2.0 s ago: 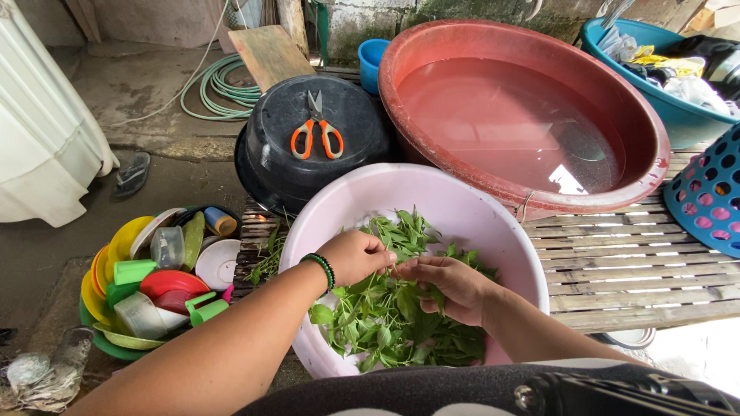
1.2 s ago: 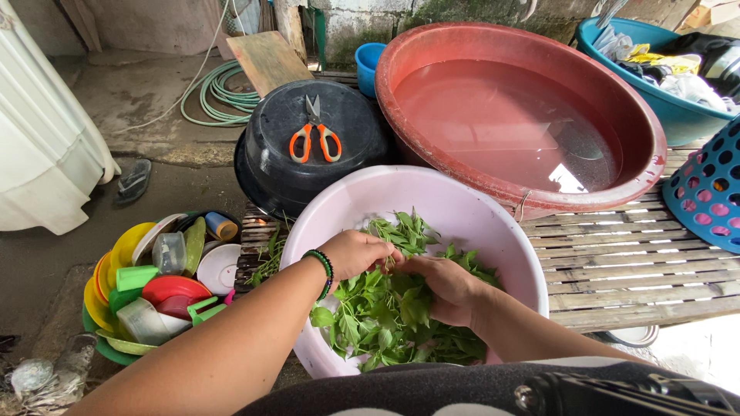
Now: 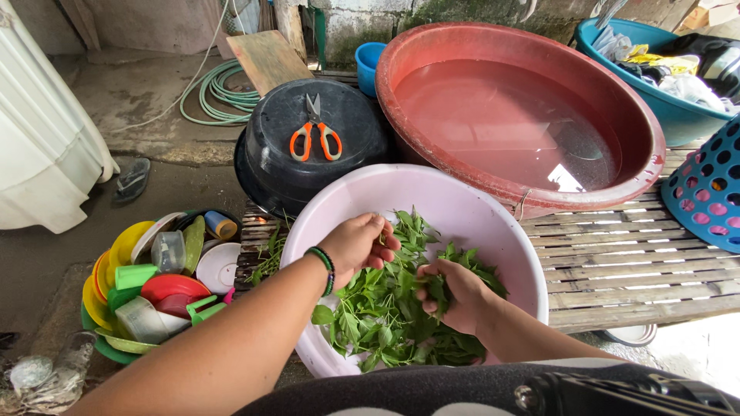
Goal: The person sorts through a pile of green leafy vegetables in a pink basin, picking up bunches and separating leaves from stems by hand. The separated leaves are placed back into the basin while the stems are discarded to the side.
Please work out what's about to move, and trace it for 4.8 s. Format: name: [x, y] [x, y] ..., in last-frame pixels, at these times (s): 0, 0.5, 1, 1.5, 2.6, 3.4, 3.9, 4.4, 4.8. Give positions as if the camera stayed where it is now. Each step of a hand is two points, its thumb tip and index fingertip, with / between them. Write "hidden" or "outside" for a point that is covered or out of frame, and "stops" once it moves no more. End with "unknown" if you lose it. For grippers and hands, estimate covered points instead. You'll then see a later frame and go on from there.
leafy green sprig: hidden hidden hidden hidden [401, 290] [384, 285] [395, 283] [402, 285] [399, 278]
left hand: [379, 218]/[389, 233] [376, 216]/[385, 231] [383, 230]/[388, 244] [327, 197]/[333, 209] [402, 262]/[402, 266] [390, 250]/[381, 249] [395, 258]/[385, 257] [397, 256]/[392, 262] [393, 255]/[383, 263]
right hand: [433, 263]/[423, 273] [397, 265]/[378, 266] [391, 268]/[387, 275] [463, 252]/[469, 262] [411, 265]/[410, 265] [398, 266]/[388, 271] [398, 264]/[395, 266] [408, 254]/[399, 261] [410, 257]/[400, 266]

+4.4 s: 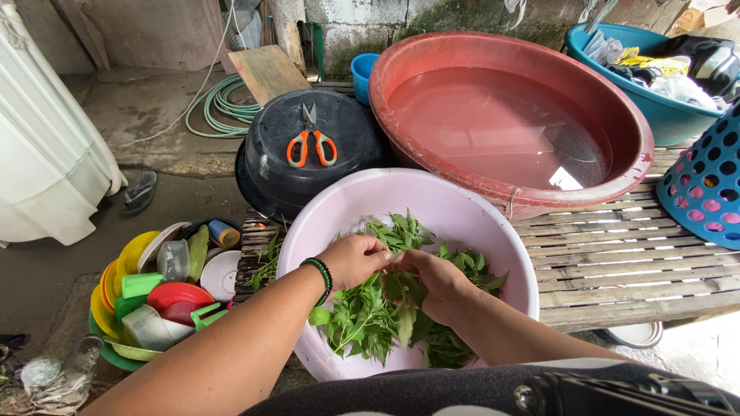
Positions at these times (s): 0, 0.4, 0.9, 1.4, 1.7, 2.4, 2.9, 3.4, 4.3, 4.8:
leafy green sprig: [395, 287] [392, 280] [398, 282] [387, 267] [388, 259] [275, 203] hidden hidden hidden hidden
leafy green sprig: hidden hidden hidden hidden hidden hidden hidden [373, 301] [391, 293] [426, 294]
left hand: [390, 258]/[386, 264] [386, 257]/[377, 265] [393, 260]/[390, 268] [384, 239]/[384, 249] [382, 240]/[385, 247] [281, 206]/[270, 201] [356, 348]/[344, 348] [349, 299]/[349, 295] [386, 270]/[386, 264] [394, 244]/[394, 242]
right hand: [401, 255]/[393, 262] [403, 258]/[393, 267] [412, 266]/[408, 270] [400, 265]/[392, 271] [395, 279]/[385, 285] [408, 286]/[401, 292] [400, 286]/[391, 292] [411, 290]/[399, 285] [396, 275]/[389, 278] [426, 268]/[418, 271]

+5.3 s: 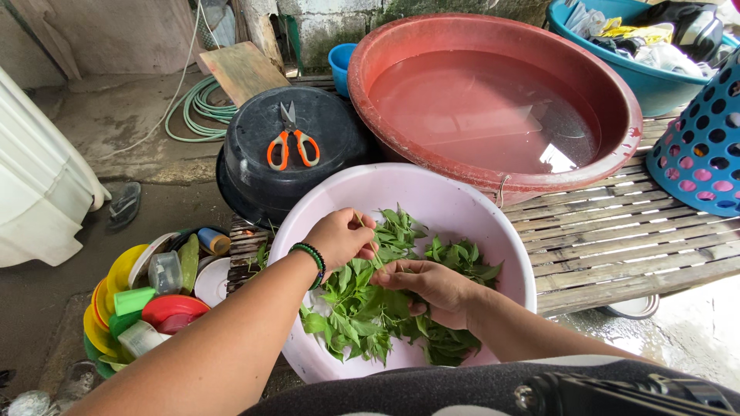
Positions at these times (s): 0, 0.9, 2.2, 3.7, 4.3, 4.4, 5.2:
leafy green sprig: [382, 273] [383, 247] [257, 203] hidden hidden hidden hidden
leafy green sprig: hidden hidden hidden [364, 262] [361, 269] [362, 268] [349, 275]
left hand: [370, 233]/[372, 230] [380, 240]/[388, 247] [257, 225]/[257, 234] [341, 249]/[348, 238] [364, 244]/[360, 244] [362, 248]/[360, 247] [345, 249]/[341, 249]
right hand: [384, 278]/[379, 285] [392, 264]/[394, 281] [466, 239]/[468, 236] [399, 251]/[395, 249] [381, 242]/[372, 241] [379, 243]/[367, 244] [378, 255]/[371, 255]

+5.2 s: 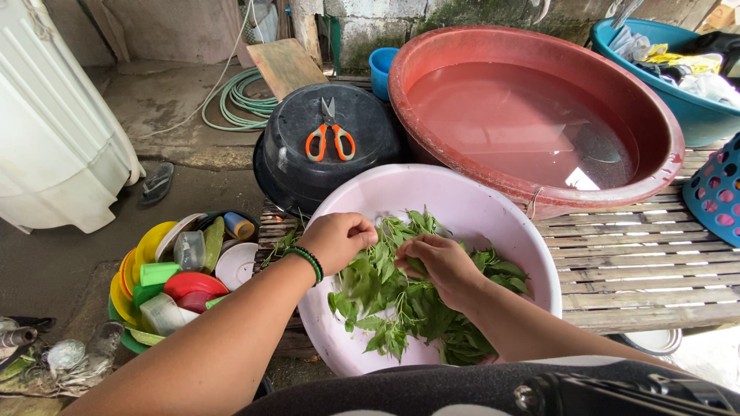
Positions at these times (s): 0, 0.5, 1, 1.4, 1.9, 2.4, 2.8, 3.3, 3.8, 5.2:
leafy green sprig: [377, 263] [378, 245] [386, 258] [400, 252] [369, 231] [294, 229] hidden hidden hidden hidden
left hand: [375, 238]/[371, 237] [373, 212]/[367, 219] [390, 212]/[387, 216] [407, 225]/[406, 232] [370, 222]/[367, 227] [297, 233]/[294, 221] [367, 260]/[367, 264] [401, 253]/[407, 260] [399, 273]/[401, 281] [463, 214]/[445, 219]
right hand: [406, 247]/[399, 247] [397, 259]/[389, 260] [400, 243]/[378, 245] [407, 245]/[400, 259] [402, 277]/[409, 283] [406, 316]/[396, 307] [402, 302]/[395, 296] [417, 286]/[412, 281] [468, 309]/[464, 316] [462, 224]/[454, 230]

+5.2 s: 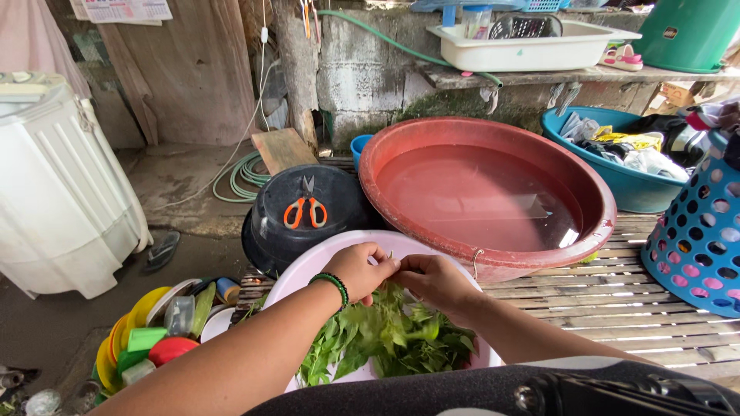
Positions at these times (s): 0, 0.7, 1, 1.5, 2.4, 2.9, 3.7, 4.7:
leafy green sprig: [388, 307] [413, 310] [417, 308] [416, 308] [406, 292] [403, 292] [392, 284] [399, 284]
left hand: [394, 267]/[383, 272] [417, 266]/[409, 271] [422, 259]/[421, 264] [419, 255]/[418, 258] [401, 239]/[403, 244] [401, 239]/[402, 244] [393, 227]/[398, 232] [399, 229]/[403, 236]
right hand: [395, 276]/[391, 282] [420, 274]/[416, 278] [441, 265]/[439, 270] [425, 274]/[425, 280] [444, 265]/[442, 272] [415, 274]/[409, 278] [409, 271]/[403, 270] [439, 271]/[431, 278]

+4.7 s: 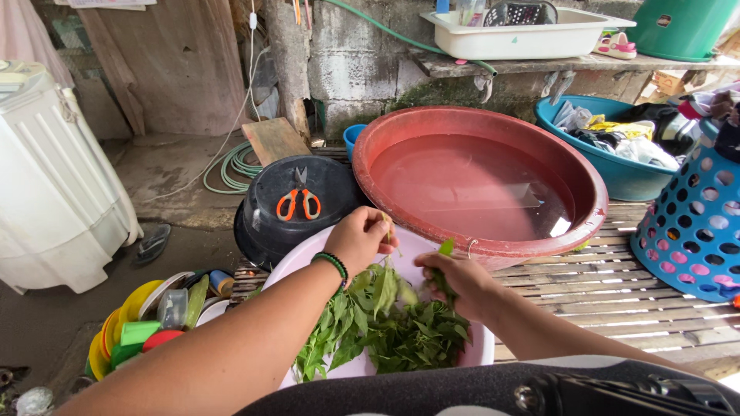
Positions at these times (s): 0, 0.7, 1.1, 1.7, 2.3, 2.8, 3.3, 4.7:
leafy green sprig: [386, 275] [386, 273] [385, 263] [375, 238] [354, 231] [257, 250] hidden hidden
leafy green sprig: hidden hidden hidden hidden hidden hidden [357, 288] [384, 262]
left hand: [385, 220]/[389, 227] [382, 222]/[384, 228] [371, 232]/[372, 237] [358, 222]/[361, 226] [344, 218]/[341, 222] [256, 252]/[248, 241] [348, 288]/[351, 282] [371, 237]/[377, 235]
right hand: [426, 260]/[419, 267] [427, 266]/[417, 268] [396, 269]/[392, 276] [402, 265]/[396, 269] [418, 285]/[421, 291] [449, 303]/[448, 295] [439, 320]/[451, 334] [385, 268]/[381, 271]

